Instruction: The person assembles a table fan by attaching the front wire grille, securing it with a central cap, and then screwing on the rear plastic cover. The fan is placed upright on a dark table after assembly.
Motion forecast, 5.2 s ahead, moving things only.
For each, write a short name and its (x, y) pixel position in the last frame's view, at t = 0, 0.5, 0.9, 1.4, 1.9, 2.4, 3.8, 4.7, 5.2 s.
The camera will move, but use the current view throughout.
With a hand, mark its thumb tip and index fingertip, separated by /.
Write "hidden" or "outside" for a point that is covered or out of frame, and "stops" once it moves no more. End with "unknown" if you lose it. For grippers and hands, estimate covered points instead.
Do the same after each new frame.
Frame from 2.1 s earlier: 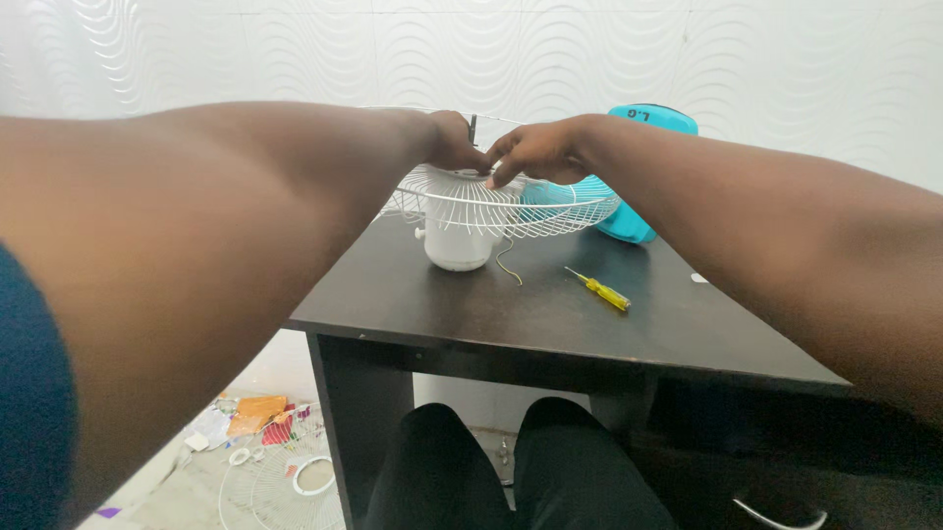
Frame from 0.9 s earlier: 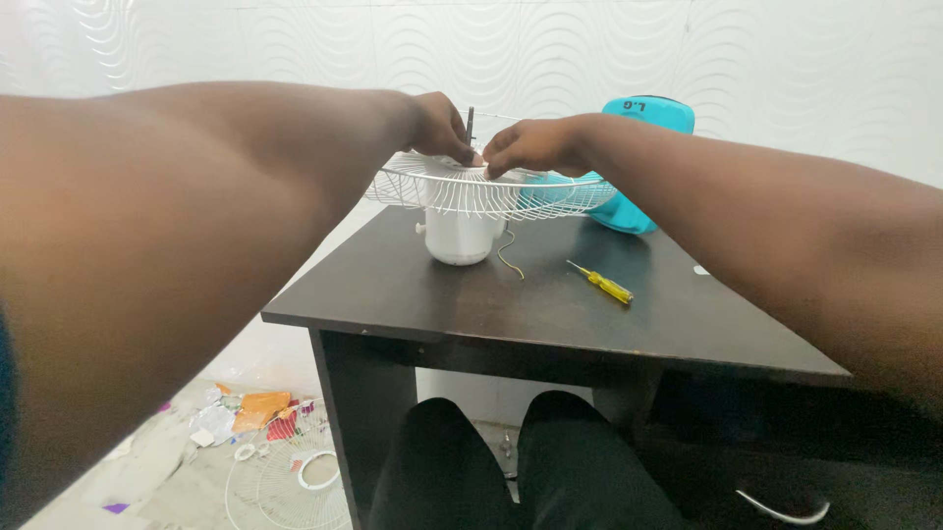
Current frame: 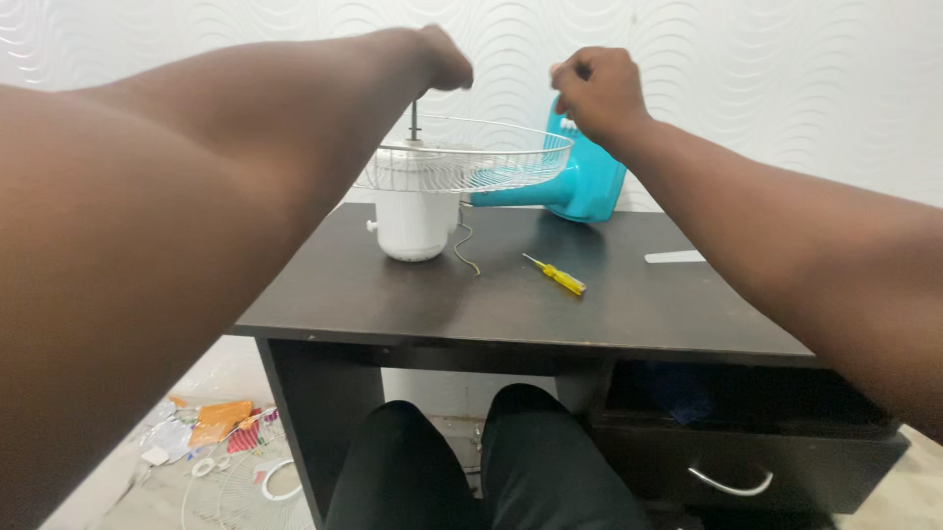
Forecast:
translucent plastic fan blade: (678, 258) (678, 258) (678, 258) (794, 247) (818, 210) (724, 102) (419, 101) (410, 91) (409, 95)
left hand: (465, 80)/(437, 68) (601, 56)/(598, 22) (672, 206)/(685, 184) (675, 281)/(675, 275) (680, 229)/(681, 215) (650, 98)/(630, 76) (362, 44)/(333, 75) (329, 50)/(318, 62) (319, 55)/(299, 56)
right hand: (554, 71)/(556, 88) (687, 100)/(692, 131) (774, 180)/(776, 204) (846, 255)/(867, 266) (866, 198)/(873, 229) (788, 98)/(787, 128) (512, 103)/(509, 88) (507, 107)/(499, 92) (495, 109)/(505, 93)

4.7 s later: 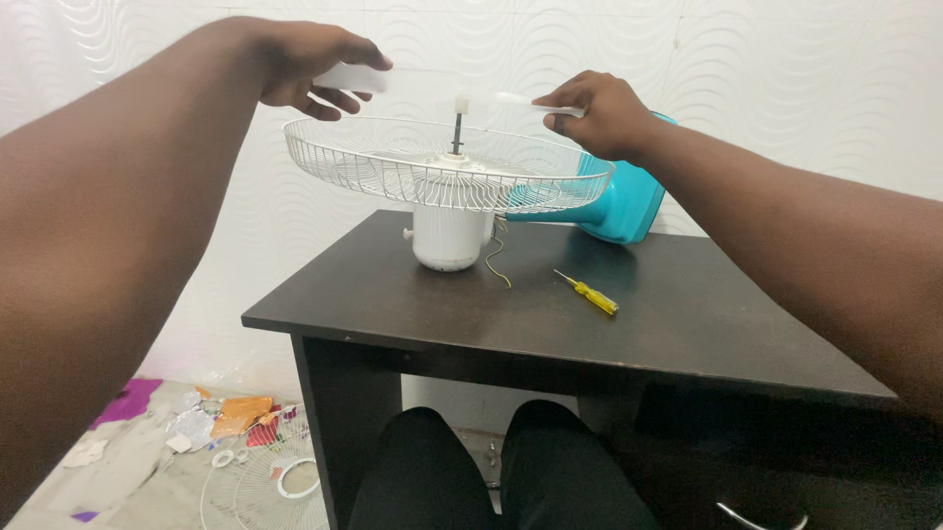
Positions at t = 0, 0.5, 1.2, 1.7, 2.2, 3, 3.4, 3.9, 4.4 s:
translucent plastic fan blade: (461, 105) (460, 108) (458, 114) (457, 133) (457, 131) stops
left hand: (381, 62)/(368, 73) (370, 66)/(350, 66) (407, 59)/(385, 50) (473, 94)/(437, 71) (455, 106)/(441, 98) (423, 99)/(442, 107) (438, 91)/(440, 103) (518, 63)/(516, 78) (659, 60)/(662, 63)
right hand: (549, 123)/(541, 107) (538, 125)/(548, 109) (543, 84)/(535, 101) (543, 105)/(554, 112) (547, 121)/(563, 121) (549, 115)/(559, 129) (570, 105)/(572, 124) (644, 102)/(641, 134) (728, 190)/(732, 206)

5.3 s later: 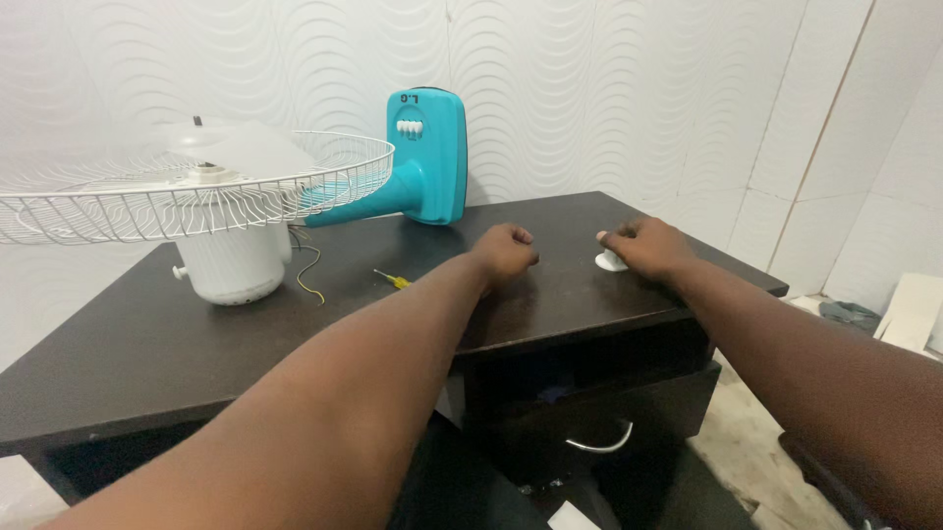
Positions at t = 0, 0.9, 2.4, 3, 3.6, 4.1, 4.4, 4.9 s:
translucent plastic fan blade: (202, 141) (202, 141) (202, 141) (178, 159) (182, 161) (190, 155) (189, 152) (180, 155)
white plastic blade cap: (610, 259) (524, 185) (240, 120) (244, 118) (216, 118) (230, 124) (229, 119) (221, 126)
left hand: (533, 259)/(527, 244) (521, 164)/(516, 174) (236, 138)/(228, 130) (238, 136)/(223, 126) (243, 145)/(210, 115) (218, 126)/(218, 120) (214, 119)/(212, 117) (206, 127)/(210, 114)
right hand: (602, 240)/(620, 241) (518, 174)/(518, 168) (254, 104)/(256, 102) (266, 116)/(267, 107) (250, 134)/(237, 110) (242, 124)/(245, 121) (243, 113)/(252, 118) (233, 130)/(245, 128)

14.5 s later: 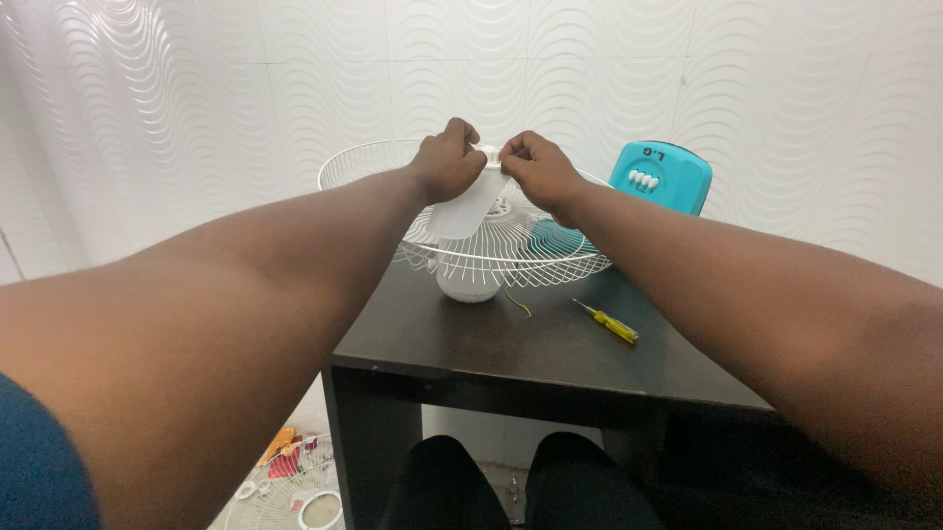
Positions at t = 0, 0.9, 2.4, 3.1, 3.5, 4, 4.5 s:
left hand: (478, 154)/(469, 142) (489, 156)/(480, 148) (512, 151)/(471, 137) (505, 152)/(488, 156) (512, 155)/(478, 140) (513, 154)/(476, 143) (501, 153)/(488, 155)
right hand: (504, 165)/(502, 157) (502, 164)/(505, 163) (504, 167)/(513, 171) (509, 166)/(516, 173) (511, 168)/(519, 177) (510, 169)/(518, 177) (507, 167)/(511, 173)

